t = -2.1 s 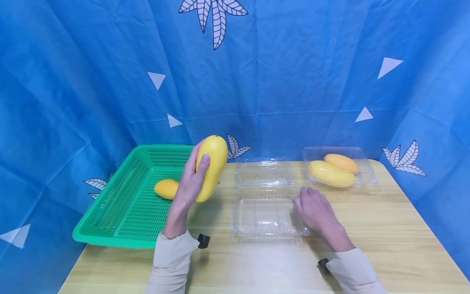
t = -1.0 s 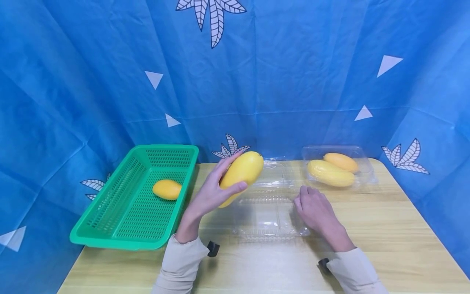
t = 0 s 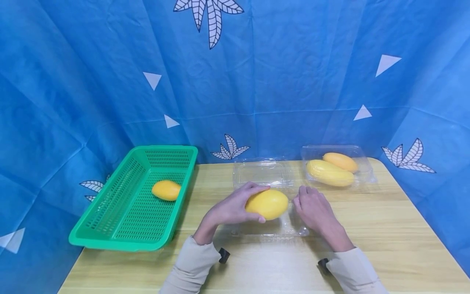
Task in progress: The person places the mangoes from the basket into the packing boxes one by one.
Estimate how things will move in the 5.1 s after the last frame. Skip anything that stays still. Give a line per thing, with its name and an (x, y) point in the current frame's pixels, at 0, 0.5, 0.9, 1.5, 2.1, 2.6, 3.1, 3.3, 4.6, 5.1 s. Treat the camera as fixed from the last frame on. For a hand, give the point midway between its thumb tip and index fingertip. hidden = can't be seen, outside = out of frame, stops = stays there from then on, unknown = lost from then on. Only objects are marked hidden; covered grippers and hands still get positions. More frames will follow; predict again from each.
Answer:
large yellow mango: (264, 205) (268, 218) stops
left hand: (265, 205) (268, 216) (267, 217) (266, 215) (269, 218) (270, 215) (246, 188) (223, 174) (170, 164) (171, 179)

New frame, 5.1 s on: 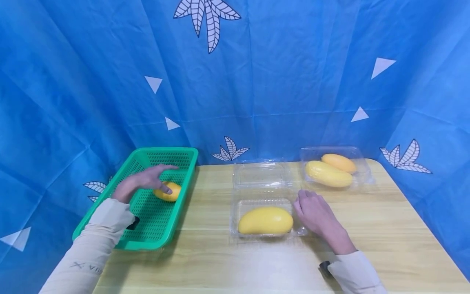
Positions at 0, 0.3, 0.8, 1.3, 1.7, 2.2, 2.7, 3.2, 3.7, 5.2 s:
small orange mango: (168, 192) (169, 191) (171, 191) (170, 190) (164, 184) (160, 173) (150, 162) (145, 157) (135, 156) (184, 164)
left hand: (171, 180) (171, 186) (172, 194) (170, 191) (167, 185) (162, 175) (153, 161) (147, 155) (138, 151) (188, 159)

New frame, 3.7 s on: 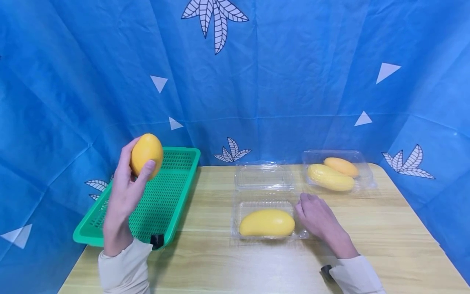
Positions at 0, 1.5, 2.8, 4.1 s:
small orange mango: (147, 156) (195, 164) (235, 177) (256, 200)
left hand: (145, 150) (195, 159) (232, 177) (252, 197)

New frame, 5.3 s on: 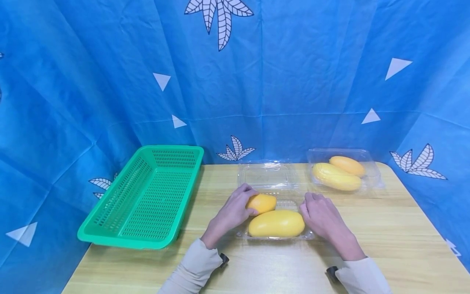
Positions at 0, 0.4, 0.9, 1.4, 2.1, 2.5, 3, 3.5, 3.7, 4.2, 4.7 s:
large yellow mango: (277, 224) (277, 224) (277, 224) (277, 224) (277, 224) (277, 224) (274, 219) (272, 213) (272, 209) (268, 204) (266, 201)
small orange mango: (260, 204) (260, 203) (258, 205) (258, 205) (258, 205) (258, 205) (258, 201) (256, 195) (256, 193) (253, 188) (251, 185)
clear plastic clamshell box: (272, 211) (272, 211) (272, 211) (272, 211) (271, 210) (270, 207) (271, 203) (269, 198) (268, 196) (265, 193) (262, 190)
left hand: (256, 203) (255, 203) (236, 180) (234, 180) (237, 178) (237, 174) (236, 167) (236, 162) (236, 163) (232, 176) (228, 188)
right hand: (303, 207) (302, 207) (302, 207) (302, 207) (301, 207) (299, 206) (299, 203) (297, 197) (296, 194) (291, 188) (289, 182)

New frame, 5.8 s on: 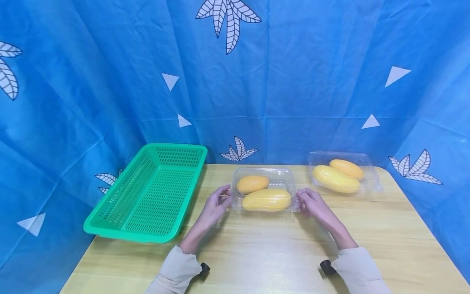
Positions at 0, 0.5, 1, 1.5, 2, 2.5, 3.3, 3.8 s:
large yellow mango: (267, 200) (267, 200) (267, 200) (267, 200) (267, 200) (265, 197) (267, 189) (268, 186)
small orange mango: (253, 185) (253, 185) (253, 185) (253, 185) (253, 185) (251, 183) (255, 174) (255, 173)
clear plastic clamshell box: (264, 190) (264, 190) (265, 190) (265, 191) (264, 190) (262, 188) (263, 181) (265, 179)
left hand: (228, 193) (226, 194) (237, 212) (263, 217) (279, 214) (282, 208) (286, 198) (289, 195)
right hand: (295, 196) (296, 202) (296, 206) (295, 207) (294, 206) (292, 203) (293, 195) (294, 193)

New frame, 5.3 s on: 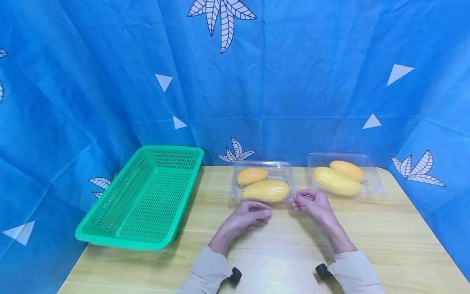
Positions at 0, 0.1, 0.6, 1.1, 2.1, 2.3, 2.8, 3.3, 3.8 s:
left hand: (268, 214) (265, 214) (241, 213) (228, 197) (229, 192) stops
right hand: (292, 197) (293, 197) (294, 196) (294, 196) (284, 210) (272, 214) (254, 209) (239, 202) (235, 199)

